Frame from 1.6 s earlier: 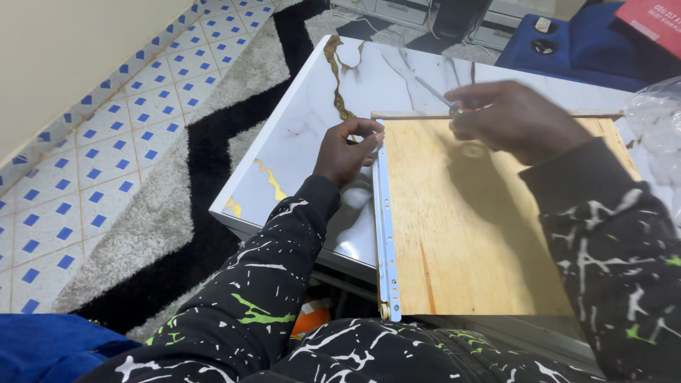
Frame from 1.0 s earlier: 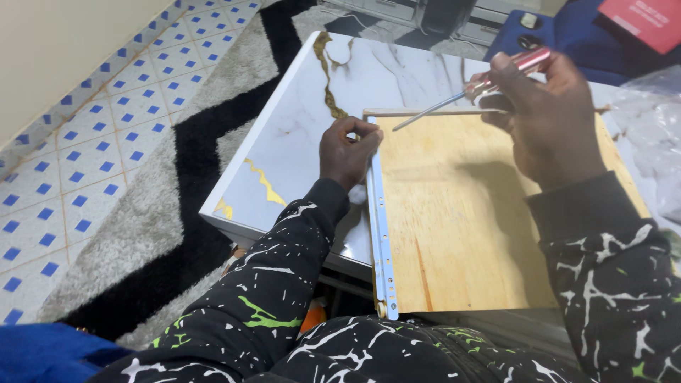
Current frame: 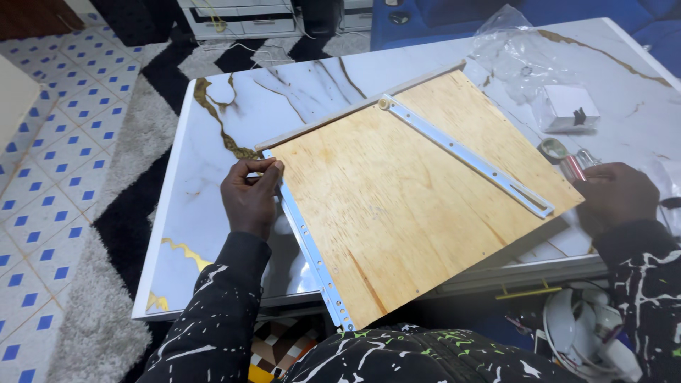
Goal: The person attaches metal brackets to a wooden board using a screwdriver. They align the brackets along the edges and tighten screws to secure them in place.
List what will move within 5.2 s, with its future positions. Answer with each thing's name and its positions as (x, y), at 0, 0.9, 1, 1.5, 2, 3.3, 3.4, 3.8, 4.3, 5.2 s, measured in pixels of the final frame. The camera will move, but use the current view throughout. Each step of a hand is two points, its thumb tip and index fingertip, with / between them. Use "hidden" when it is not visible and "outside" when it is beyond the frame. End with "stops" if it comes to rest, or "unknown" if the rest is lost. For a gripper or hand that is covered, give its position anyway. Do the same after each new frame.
red-handled screwdriver: (577, 173) (583, 196) (583, 196) (583, 196) hidden hidden hidden hidden hidden hidden
clear-handled screwdriver: (607, 172) (618, 161) (581, 151) (317, 81) (264, 116) (259, 118) (258, 116) (257, 123) (252, 119) (266, 117)
white metal drawer slide rail: (309, 243) (321, 243) (319, 243) (325, 239) (326, 232) (326, 231) (326, 231) (331, 229) (331, 230) (336, 227)
left hand: (279, 163)/(274, 164) (288, 161)/(283, 161) (287, 161)/(283, 162) (287, 159)/(285, 158) (292, 156)/(289, 154) (294, 157)/(289, 152) (296, 158)/(290, 152) (295, 158)/(288, 153) (290, 155)/(287, 153) (287, 157)/(286, 154)
right hand: (573, 185)/(588, 183) (604, 163)/(621, 150) (610, 138)/(629, 121) (320, 86)/(333, 15) (275, 120)/(268, 67) (273, 117)/(256, 79) (271, 119)/(256, 81) (265, 118)/(255, 86) (264, 115)/(247, 87) (270, 117)/(275, 84)

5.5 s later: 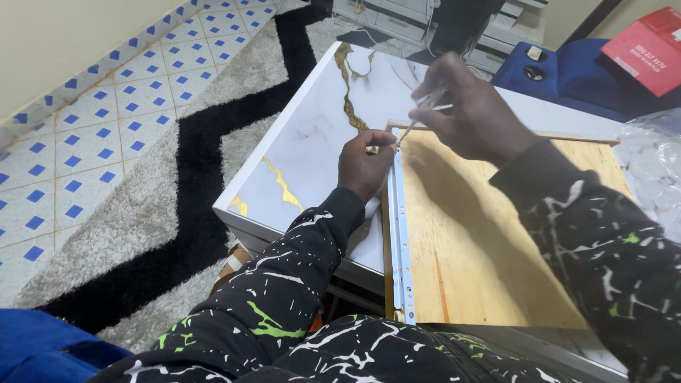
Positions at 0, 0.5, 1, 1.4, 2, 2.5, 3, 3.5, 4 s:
right hand: (415, 112)/(433, 82) (425, 112)/(451, 84) (422, 113)/(446, 85) (420, 112)/(442, 83) (414, 116)/(429, 87) (412, 109)/(436, 84) (411, 109)/(419, 85) stops

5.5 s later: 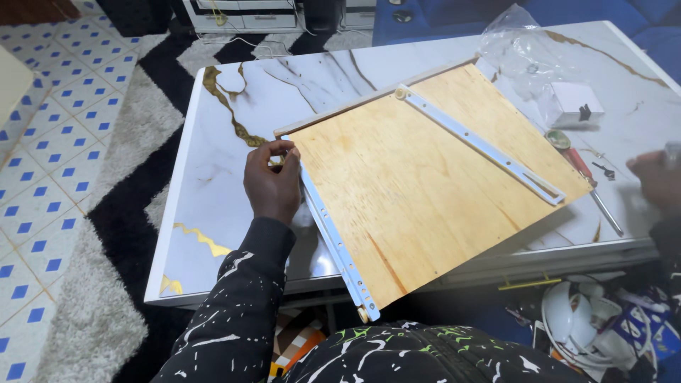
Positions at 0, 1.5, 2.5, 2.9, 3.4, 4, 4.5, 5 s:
clear-handled screwdriver: (671, 152) hidden (307, 112) (314, 110) (349, 86) (307, 94) (306, 96) (293, 103)
white metal drawer slide rail: (330, 234) (334, 224) (339, 209) stops
left hand: (295, 151)/(290, 146) (292, 161)/(287, 153) (303, 148)/(299, 145) (304, 149)/(303, 148) (312, 142)/(305, 146) (307, 148)/(300, 145) (308, 147)/(300, 145) (308, 144)/(305, 140)
right hand: (641, 146)/(637, 147) (496, 84)/(496, 82) (298, 135)/(306, 139) (301, 137)/(313, 139) (336, 79)/(331, 88) (297, 91)/(297, 59) (293, 94)/(296, 64) (279, 110)/(268, 80)

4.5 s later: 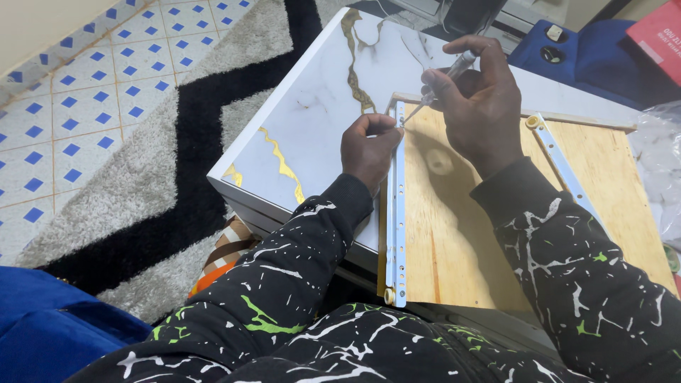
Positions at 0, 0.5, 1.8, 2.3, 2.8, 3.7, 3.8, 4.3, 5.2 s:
clear-handled screwdriver: (441, 84) (427, 84) (432, 77) (427, 83) (430, 84) (426, 72) (428, 73) (428, 66) (420, 75)
left hand: (400, 132)/(393, 127) (402, 130)/(399, 124) (407, 129)/(395, 122) (408, 131)/(395, 123) (401, 126)/(395, 121) stops
right hand: (430, 76)/(451, 50) (410, 84)/(420, 51) (422, 68)/(440, 64) (416, 72)/(431, 62) (425, 82)/(444, 57) (419, 86)/(428, 54) (416, 82)/(432, 51) (410, 78)/(426, 46) (416, 86)/(423, 59)

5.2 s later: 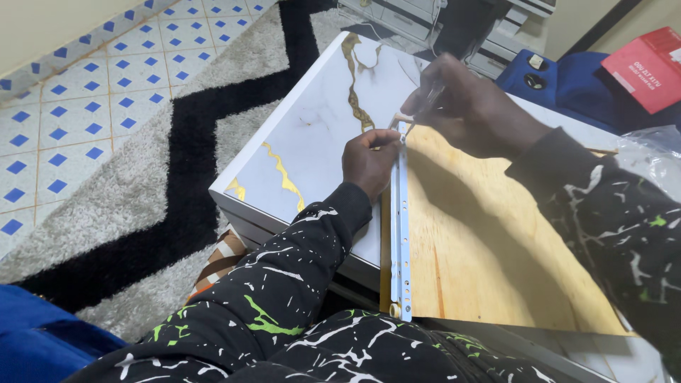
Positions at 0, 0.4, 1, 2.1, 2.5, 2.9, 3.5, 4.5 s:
red-handled screwdriver: hidden hidden (663, 316) (663, 316) (666, 310) (613, 262) (459, 119) (461, 104)
clear-handled screwdriver: (427, 104) (432, 98) (578, 151) (661, 311) outside outside hidden hidden
white metal drawer slide rail: (402, 223) (403, 222) (392, 236) (368, 229) (372, 226) (382, 226) (400, 231) (403, 229)
left hand: (399, 144)/(398, 140) (400, 145)/(400, 139) (398, 144)/(394, 144) (386, 144)/(381, 144) (382, 146)/(377, 143) (387, 150)/(383, 145) (401, 151)/(399, 142) (405, 153)/(403, 145)
right hand: (419, 113)/(426, 88) (416, 101)/(443, 73) (556, 146)/(573, 140) (639, 318)/(650, 319) (628, 286)/(640, 297) outside (469, 90)/(486, 55) (462, 89)/(480, 51)

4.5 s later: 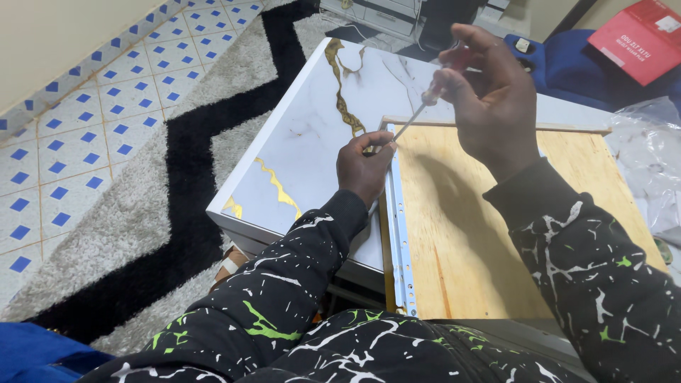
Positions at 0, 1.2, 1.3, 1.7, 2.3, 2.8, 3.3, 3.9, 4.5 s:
red-handled screwdriver: (434, 91) (442, 93) (436, 90) (426, 93) (419, 85) (430, 83) (415, 87) (410, 97) (409, 98)
left hand: (394, 146)/(391, 138) (388, 144)/(390, 134) (388, 144)/(390, 134) (392, 143)/(391, 133) (391, 146)/(390, 133) (389, 146)/(389, 134) (387, 146)/(385, 135) (383, 143)/(379, 109) (385, 150)/(385, 112)
right hand: (442, 76)/(456, 35) (429, 57)/(445, 65) (430, 73)/(438, 61) (418, 80)/(440, 60) (422, 82)/(419, 49) (419, 54)/(450, 55) (422, 67)/(412, 35) (419, 79)/(422, 69) (408, 63)/(440, 52)

